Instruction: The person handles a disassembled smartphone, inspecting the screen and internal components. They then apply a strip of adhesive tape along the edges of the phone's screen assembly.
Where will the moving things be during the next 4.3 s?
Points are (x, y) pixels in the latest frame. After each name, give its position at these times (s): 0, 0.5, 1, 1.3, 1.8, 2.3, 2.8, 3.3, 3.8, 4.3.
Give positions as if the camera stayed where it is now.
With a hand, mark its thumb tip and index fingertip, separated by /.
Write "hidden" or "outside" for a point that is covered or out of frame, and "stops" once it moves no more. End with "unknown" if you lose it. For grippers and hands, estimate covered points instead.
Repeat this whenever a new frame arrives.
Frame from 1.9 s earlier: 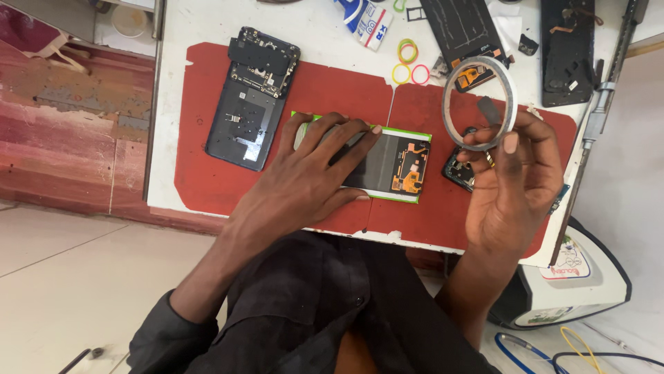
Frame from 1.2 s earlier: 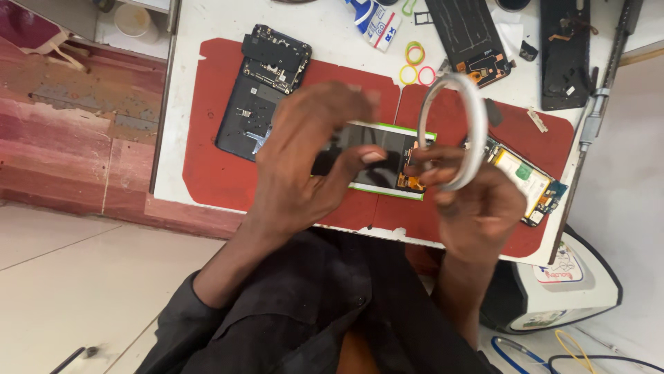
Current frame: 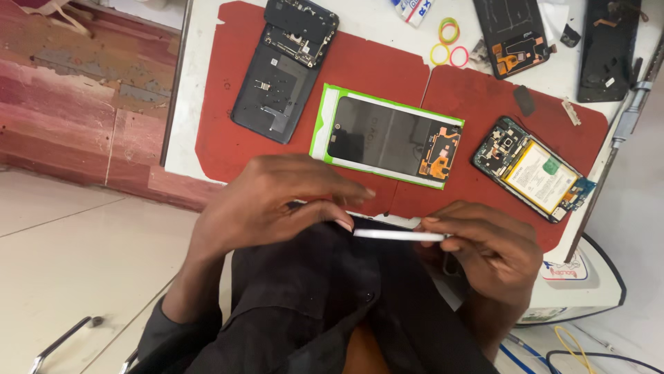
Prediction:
roll of thin white adhesive tape: (399, 235) (404, 201) (422, 197) (413, 195) (422, 193) (422, 196) (428, 192) (428, 190) (443, 185) (451, 181)
left hand: (348, 219)/(361, 197) (356, 204)/(361, 187) (361, 148)/(377, 114) (363, 150)/(379, 116) (367, 136)/(374, 114) (362, 137)/(373, 117) (366, 134)/(358, 119) (366, 146)/(368, 126) (324, 147)/(326, 149) (255, 226)/(244, 207)
right hand: (438, 234)/(438, 213) (444, 196)/(437, 179) (464, 179)/(457, 166) (454, 179)/(444, 167) (466, 179)/(458, 165) (468, 181)/(459, 167) (473, 178)/(463, 163) (473, 177)/(464, 160) (493, 173)/(481, 156) (501, 170)/(492, 153)

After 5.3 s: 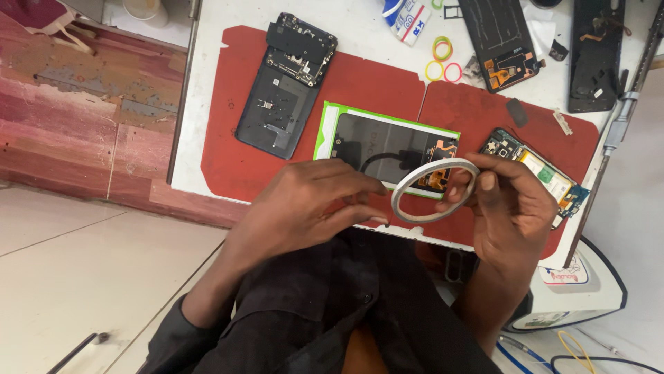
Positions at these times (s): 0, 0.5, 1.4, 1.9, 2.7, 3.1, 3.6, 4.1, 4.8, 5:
roll of thin white adhesive tape: (435, 191) (419, 196) (419, 203) (415, 199) (421, 209) (448, 196) (443, 198) (428, 195) (404, 210) (405, 212)
left hand: (374, 220)/(379, 190) (371, 206)/(373, 194) (371, 208)/(376, 194) (377, 202)/(376, 190) (353, 221)/(345, 208) (355, 247)/(349, 230) (389, 220)/(382, 202) (385, 196)/(387, 183) (355, 163)/(360, 151) (353, 160)/(358, 151)
right hand: (486, 175)/(474, 159) (461, 179)/(450, 165) (456, 177)/(441, 163) (449, 175)/(437, 159) (447, 177)/(433, 168) (492, 161)/(476, 155) (487, 160)/(469, 157) (467, 156)/(447, 151) (398, 194)/(394, 180) (400, 198)/(397, 182)

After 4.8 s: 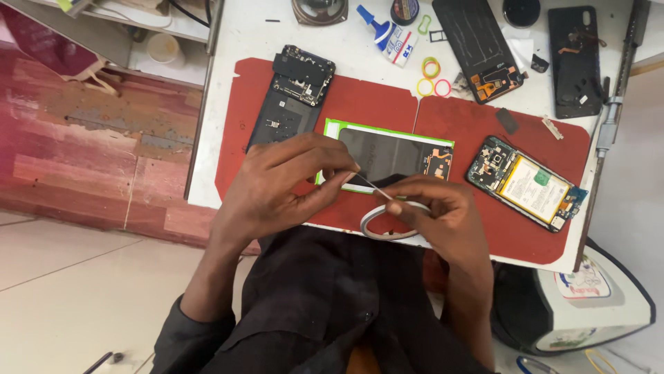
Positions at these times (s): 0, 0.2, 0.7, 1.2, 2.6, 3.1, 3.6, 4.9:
roll of thin white adhesive tape: (395, 220) (395, 222) (420, 213) (436, 216) (403, 173) (402, 177) (404, 178) (405, 185)
left hand: (346, 176)/(349, 166) (344, 174)/(347, 165) (345, 187)/(350, 178) (339, 151)/(337, 139) (326, 153)/(321, 134) (325, 152)/(325, 131) (324, 153)/(329, 131) (322, 162)/(332, 137)
right hand: (391, 208)/(387, 194) (393, 210)/(390, 196) (429, 196)/(428, 183) (444, 192)/(441, 180) (393, 142)/(394, 129) (393, 145)/(394, 132) (395, 147)/(396, 134) (399, 150)/(401, 138)

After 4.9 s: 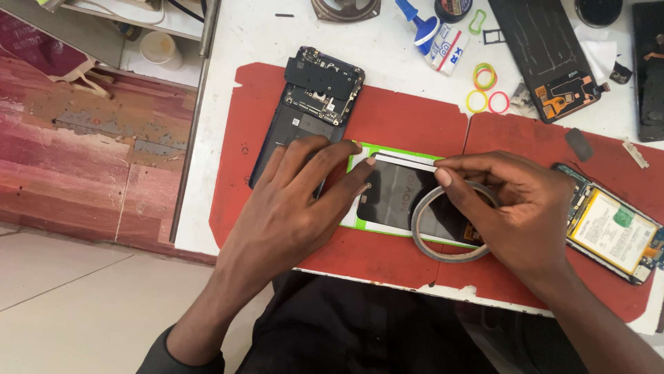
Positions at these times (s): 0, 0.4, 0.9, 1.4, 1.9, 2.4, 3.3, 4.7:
roll of thin white adhesive tape: (453, 221) (453, 221) (453, 221) (454, 219) (466, 213) (467, 213) (467, 216) (487, 219)
left hand: (350, 195)/(364, 167) (352, 195)/(366, 167) (353, 198)/(365, 167) (373, 206)/(371, 155) (370, 205)/(371, 152) (370, 207)/(370, 156) (366, 207)/(369, 157) (382, 220)/(380, 162)
right hand: (445, 178)/(447, 162) (445, 178)/(445, 162) (444, 178)/(443, 164) (441, 182)/(444, 160) (430, 204)/(430, 171) (428, 202)/(430, 170) (430, 199)/(431, 169) (449, 203)/(442, 177)

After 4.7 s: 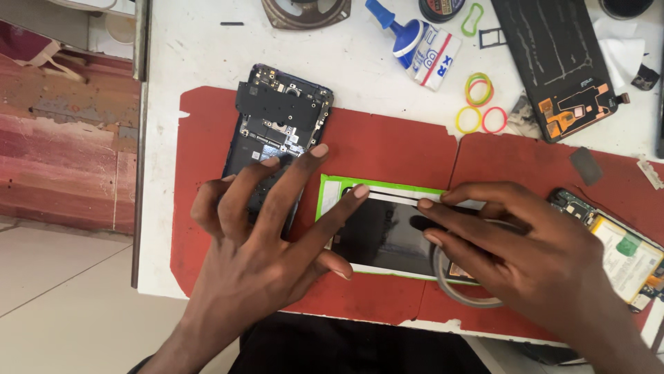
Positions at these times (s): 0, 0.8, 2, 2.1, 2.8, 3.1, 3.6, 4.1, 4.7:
roll of thin white adhesive tape: (478, 264) (482, 265) (495, 274) (503, 270) (507, 263) stops
left hand: (358, 264)/(357, 195) (354, 263)/(356, 196) (408, 281)/(411, 207) (409, 283)/(412, 208) (402, 279)/(409, 206) (403, 284)/(411, 206) (423, 287)/(429, 206) (419, 282)/(425, 204) (433, 227)/(393, 243)
right hand: (436, 240)/(429, 211) (440, 242)/(432, 211) (458, 255)/(457, 215) (469, 260)/(458, 219) (481, 262)/(457, 231) (478, 268)/(457, 233) (479, 253)/(461, 218) (468, 247)/(470, 214) (493, 209)/(492, 191)

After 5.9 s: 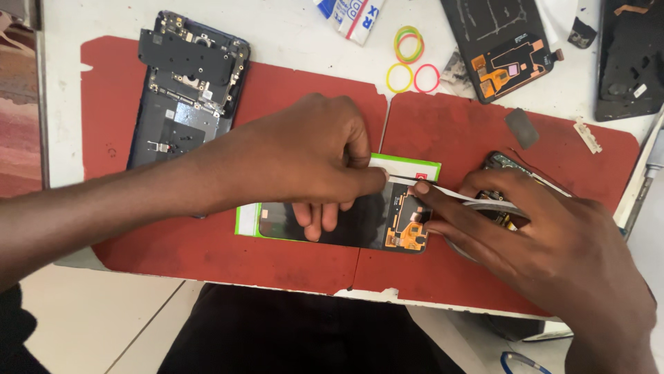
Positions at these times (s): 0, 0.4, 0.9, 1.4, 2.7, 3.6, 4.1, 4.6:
roll of thin white adhesive tape: (490, 231) (489, 227) (480, 236) (480, 236) (473, 244) (479, 260) (519, 257) (538, 305)
left hand: (380, 182)/(332, 207) (388, 185)/(327, 209) (393, 186)/(338, 217) (403, 191)/(356, 224) (414, 186)/(355, 220) (417, 184)/(362, 216) (404, 183)/(357, 211) (364, 233)/(360, 174)
right hand: (450, 229)/(431, 195) (440, 235)/(431, 200) (449, 201)/(460, 183) (445, 199)/(458, 188) (442, 205)/(452, 193) (438, 226)/(454, 211) (500, 220)/(515, 205) (565, 302)/(596, 295)

